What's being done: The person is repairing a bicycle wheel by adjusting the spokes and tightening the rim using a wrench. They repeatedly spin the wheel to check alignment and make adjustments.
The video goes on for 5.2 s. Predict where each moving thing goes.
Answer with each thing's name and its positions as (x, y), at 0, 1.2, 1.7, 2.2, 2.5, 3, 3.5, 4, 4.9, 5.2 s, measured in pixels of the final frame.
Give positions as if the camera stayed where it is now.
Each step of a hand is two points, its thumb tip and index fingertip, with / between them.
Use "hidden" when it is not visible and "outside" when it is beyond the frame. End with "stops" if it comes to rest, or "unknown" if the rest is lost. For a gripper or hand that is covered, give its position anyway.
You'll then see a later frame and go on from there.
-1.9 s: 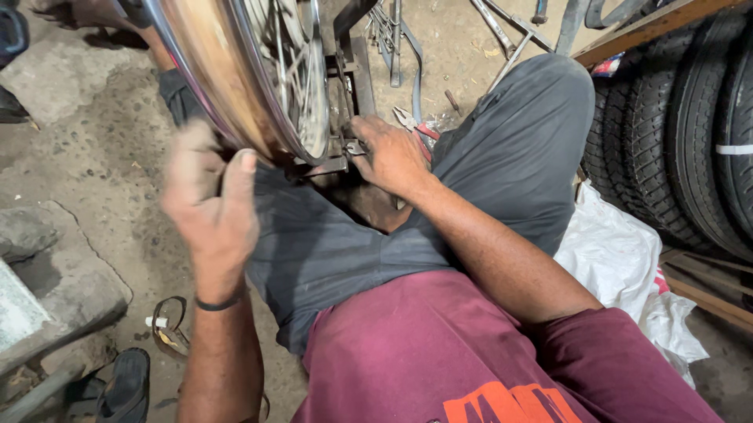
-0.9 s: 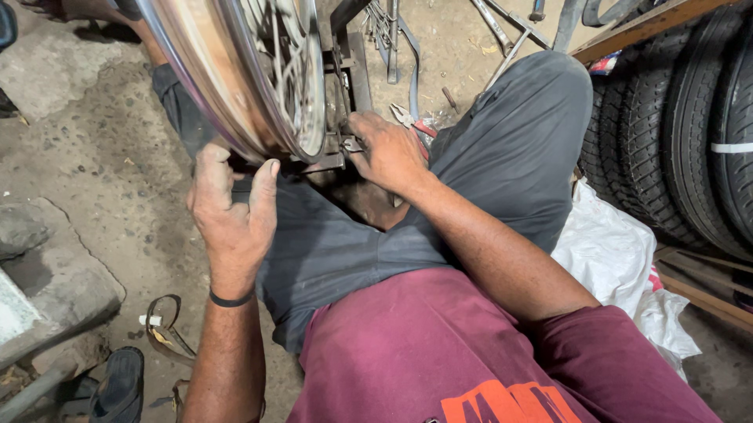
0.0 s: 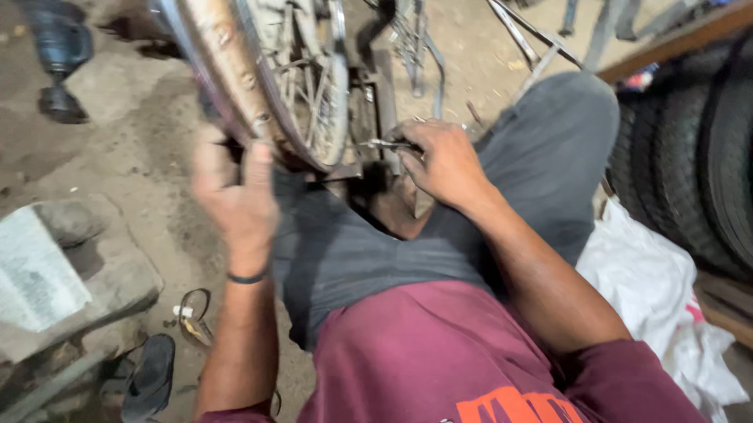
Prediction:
spoked metal wheel rim: (268, 71) outside outside outside outside (171, 3) outside outside outside outside
small flat spoke wrench: (388, 145) hidden (334, 75) (334, 84) (334, 89) (335, 98) (335, 99) (334, 100) (340, 27) (331, 28)
left hand: (261, 142)/(241, 129) (288, 103)/(285, 95) (274, 95)/(273, 87) (269, 92)/(268, 86) (285, 104)/(281, 111) (273, 102)/(269, 88) (273, 100)/(276, 61) (250, 58)/(265, 49) (263, 90)/(270, 63) (268, 97)/(267, 64)
right hand: (403, 157)/(398, 139) (308, 87)/(296, 55) (337, 82)/(337, 67) (328, 90)/(330, 116) (338, 102)/(350, 89) (335, 101)/(343, 92) outside (317, 119)/(348, 114) (309, 29)/(314, 35) (304, 20)/(312, 32)

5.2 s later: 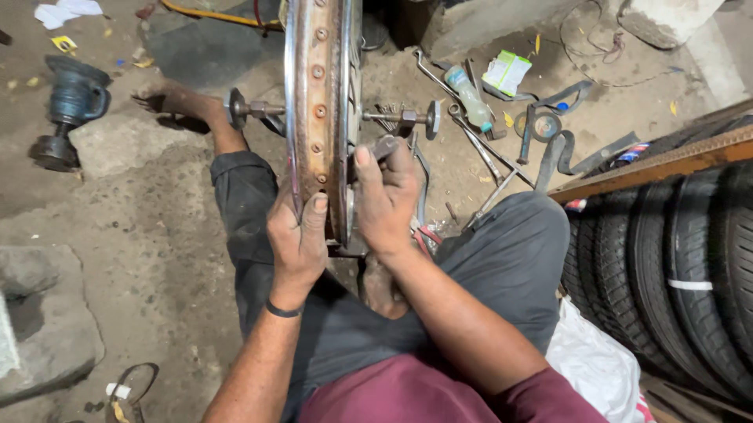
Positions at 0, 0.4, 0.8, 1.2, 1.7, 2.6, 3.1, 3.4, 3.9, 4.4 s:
spoked metal wheel rim: (321, 108) (319, 109) (322, 100) (324, 98) (316, 117) (328, 104) (328, 104) (328, 104) (340, 108) (330, 106)
left hand: (322, 193)/(319, 166) (311, 207)/(311, 189) (297, 129)/(295, 112) (285, 127)/(296, 110) (290, 148)/(299, 128) (238, 105)/(241, 114) (256, 75)/(244, 97) (281, 105)/(274, 94) (291, 126)/(297, 109) (330, 170)/(323, 133)
right hand: (362, 143)/(363, 150) (371, 153)/(368, 144) (375, 129)/(386, 107) (372, 130)/(378, 101) (369, 138)/(373, 109) (408, 97)/(421, 86) (415, 85)/(418, 98) (397, 103)/(403, 86) (360, 123)/(366, 94) (370, 127)/(375, 88)

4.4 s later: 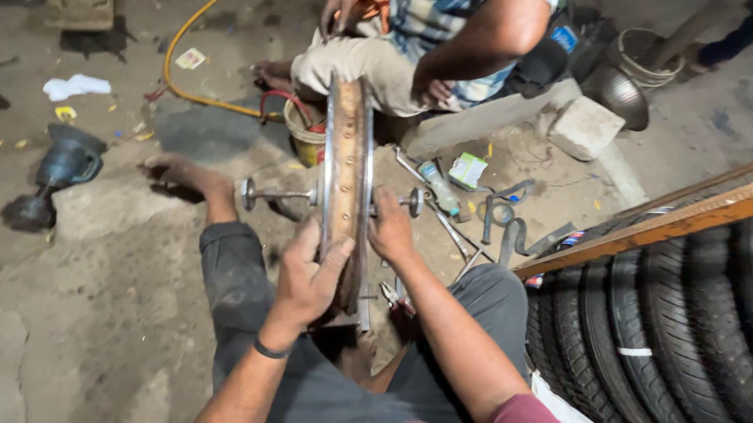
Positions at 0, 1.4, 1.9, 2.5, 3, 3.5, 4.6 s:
spoked metal wheel rim: (347, 194) (330, 251) (330, 251) (330, 251) (325, 246) (321, 244) (337, 246)
left hand: (338, 245)/(333, 214) (292, 326)/(289, 304) (288, 328)/(300, 304) (287, 331)/(294, 317) (324, 334)/(318, 315) (320, 327)/(320, 315) (325, 315)/(307, 284)
right hand: (365, 211)/(371, 180) (386, 283)/(388, 274) (365, 312)/(365, 295) (365, 318)/(362, 299) stops

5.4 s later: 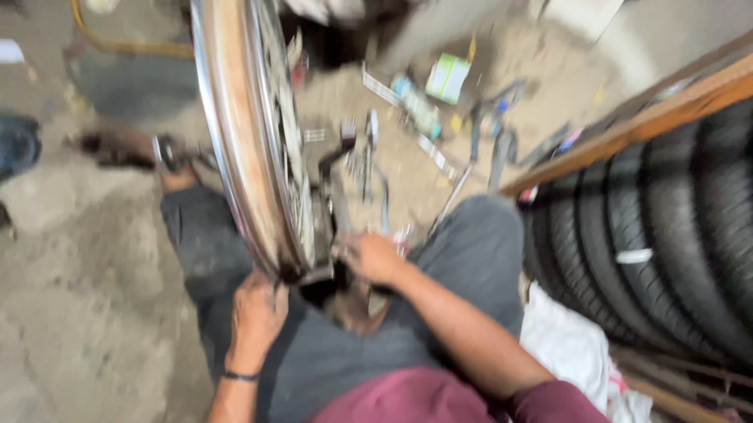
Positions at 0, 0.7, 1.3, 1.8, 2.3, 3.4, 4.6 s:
spoked metal wheel rim: (256, 135) (254, 129) (262, 139) (259, 130) (259, 130) (261, 212) (251, 210)
left hand: (285, 282)/(282, 272) (279, 258)/(246, 237) (289, 257)/(269, 243) (288, 274)/(268, 257) (288, 278)/(269, 260) (269, 274)/(259, 269) (279, 285)/(271, 279)

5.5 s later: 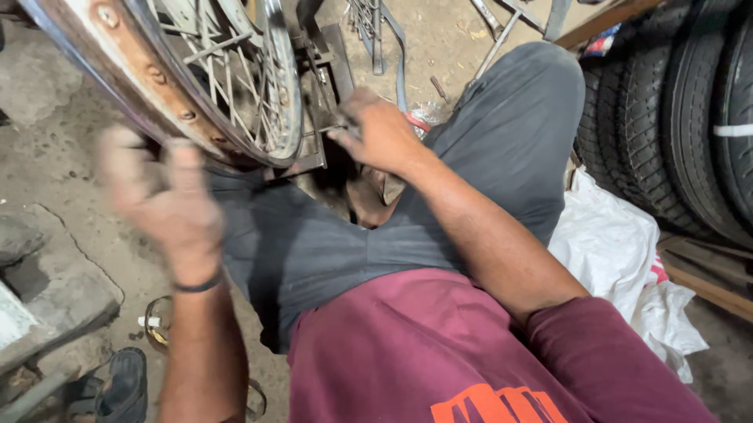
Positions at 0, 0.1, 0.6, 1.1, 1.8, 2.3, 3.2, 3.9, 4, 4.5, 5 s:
spoked metal wheel rim: (188, 65) (191, 69) outside outside outside outside outside outside outside outside outside
small flat spoke wrench: (335, 128) (334, 121) (325, 57) (288, 33) hidden hidden (265, 42) (224, 7) (226, 6) (235, 2) outside
left hand: (185, 142)/(173, 140) (245, 149)/(235, 140) (185, 101)/(189, 80) (207, 95)/(194, 58) (153, 57)/(172, 36) (133, 19)/outside (158, 26)/(169, 5) (127, 11)/(150, 17) (125, 9)/(146, 17) (161, 28)/(154, 9) (157, 19)/(161, 56)
right hand: (338, 129)/(342, 111) (353, 109)/(361, 100) (327, 40)/(327, 41) (266, 45)/(274, 43) (256, 2)/outside (226, 133)/outside (257, 55)/(275, 58) (240, 17)/(247, 4) (202, 20)/(204, 1) outside outside

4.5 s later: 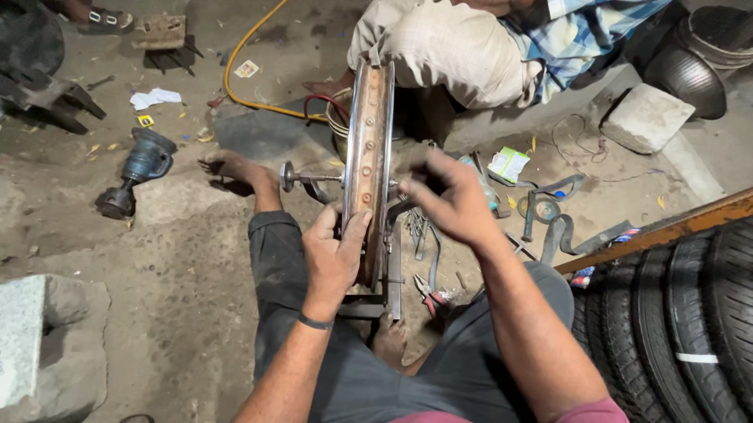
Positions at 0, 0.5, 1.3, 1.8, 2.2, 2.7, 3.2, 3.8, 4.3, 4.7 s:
small flat spoke wrench: (396, 210) (398, 209) hidden hidden (398, 204) (397, 226) hidden hidden (396, 220) (419, 204)
left hand: (365, 213)/(360, 204) (367, 209)/(354, 223) (371, 205)/(363, 203) (369, 207)/(362, 211) (367, 221)/(363, 215) (364, 220)/(359, 220) (361, 218)/(357, 216) (365, 222)/(360, 220) (365, 221)/(357, 206) (367, 219)/(362, 213)
right hand: (398, 188)/(405, 180) (407, 208)/(419, 210) (402, 208)/(414, 210) (399, 207)/(404, 191) (400, 208)/(404, 199) (400, 225)/(403, 223) (370, 241)/(381, 258) (383, 230)/(376, 221) (397, 233)/(407, 223) (404, 206)/(402, 203)

